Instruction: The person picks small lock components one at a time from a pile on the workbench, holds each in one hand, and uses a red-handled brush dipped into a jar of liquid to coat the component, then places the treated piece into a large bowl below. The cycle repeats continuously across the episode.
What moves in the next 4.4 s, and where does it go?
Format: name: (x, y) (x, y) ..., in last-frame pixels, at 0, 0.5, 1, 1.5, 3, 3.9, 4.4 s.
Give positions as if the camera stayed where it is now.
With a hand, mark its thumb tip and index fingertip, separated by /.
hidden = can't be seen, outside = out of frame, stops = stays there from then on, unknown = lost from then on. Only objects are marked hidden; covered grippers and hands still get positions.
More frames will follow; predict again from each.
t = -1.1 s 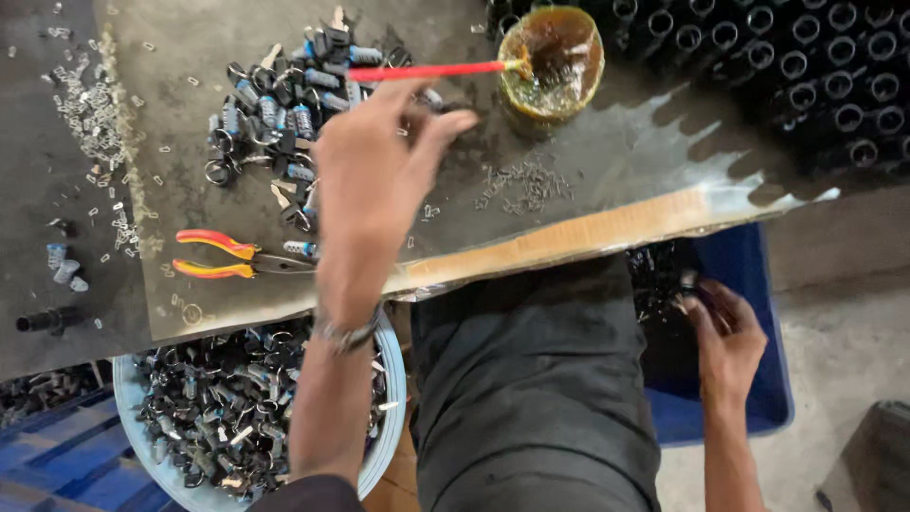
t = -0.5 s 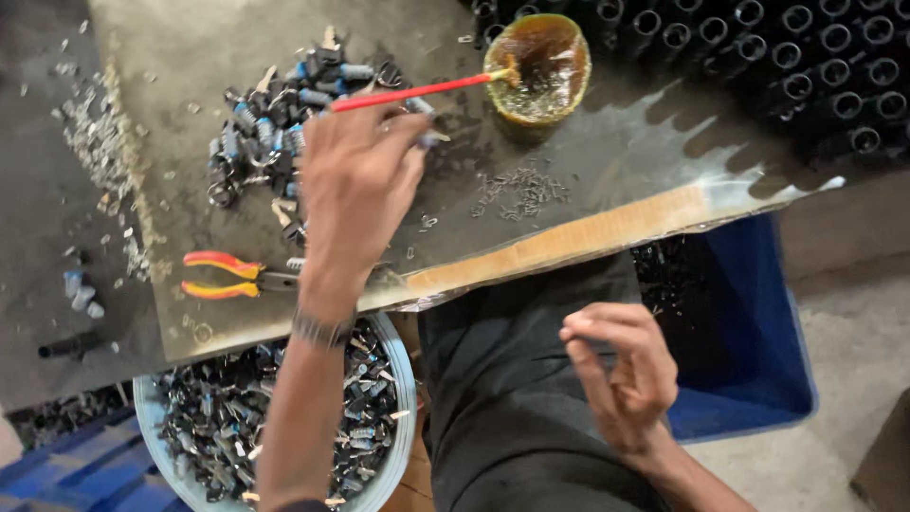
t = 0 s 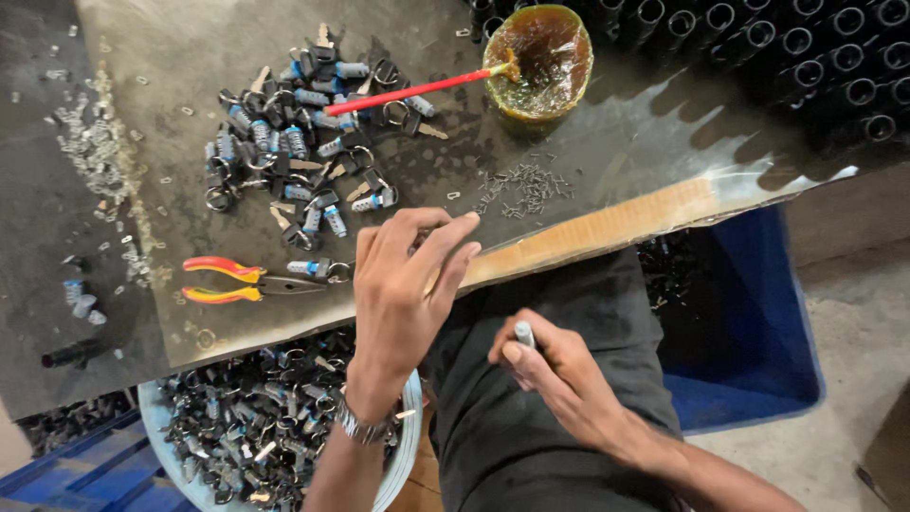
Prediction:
lock cylinder with key: (525, 336) (558, 317) (563, 297) (574, 293) (552, 317) (567, 318) (570, 315)
left hand: (477, 246)/(473, 212) (491, 303)/(471, 268) (501, 308)/(490, 300) (511, 309)/(503, 297) (541, 325)/(530, 314) (487, 246)/(468, 210) (454, 73)/(448, 72)
right hand: (510, 342)/(501, 358) (548, 324)/(538, 345) (524, 312)/(520, 302) (537, 304)/(535, 300) (567, 333)/(565, 312) (584, 325)/(568, 310) (579, 325)/(563, 307)

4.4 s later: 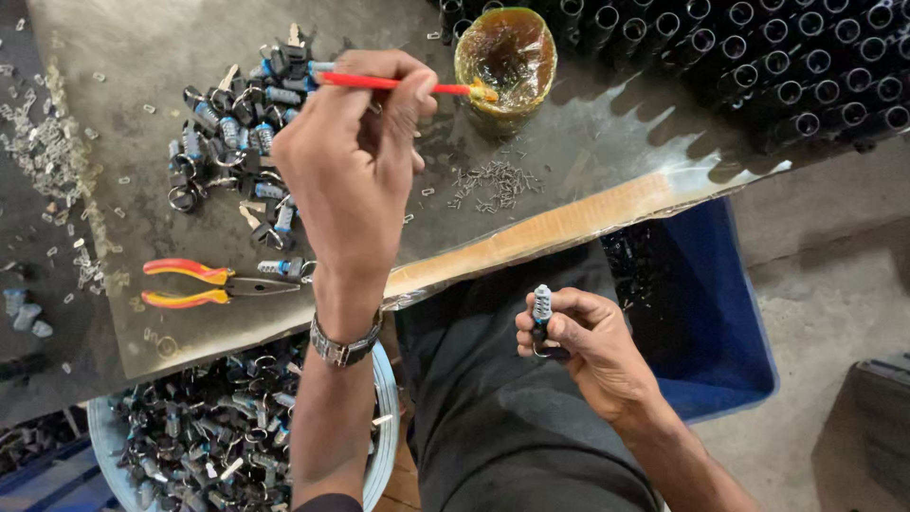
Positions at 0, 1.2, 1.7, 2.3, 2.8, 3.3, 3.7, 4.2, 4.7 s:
red-handled brush: (405, 85) (398, 301) (353, 91) (392, 75) stops
lock cylinder with key: (542, 311) (535, 301) (655, 271) hidden hidden hidden hidden hidden hidden
lock cylinder with key: (346, 202) (346, 202) (346, 202) (346, 202) (346, 202) (346, 202) (338, 199) (440, 251) (514, 302)
left hand: (426, 72)/(420, 72) (379, 303)/(382, 297) (351, 99)/(341, 83) (391, 253)/(393, 227) (420, 246)/(403, 219) (462, 292)/(436, 248) (436, 319)/(424, 312) (460, 320)/(463, 317) (472, 314)/(464, 298)
right hand: (551, 321)/(535, 305) (548, 308)/(531, 298) (652, 287)/(655, 267) (551, 316)/(549, 294) (504, 330)/(494, 313) (503, 310)/(493, 293) (360, 222)/(342, 195) (443, 269)/(454, 236) (529, 312)/(523, 306)

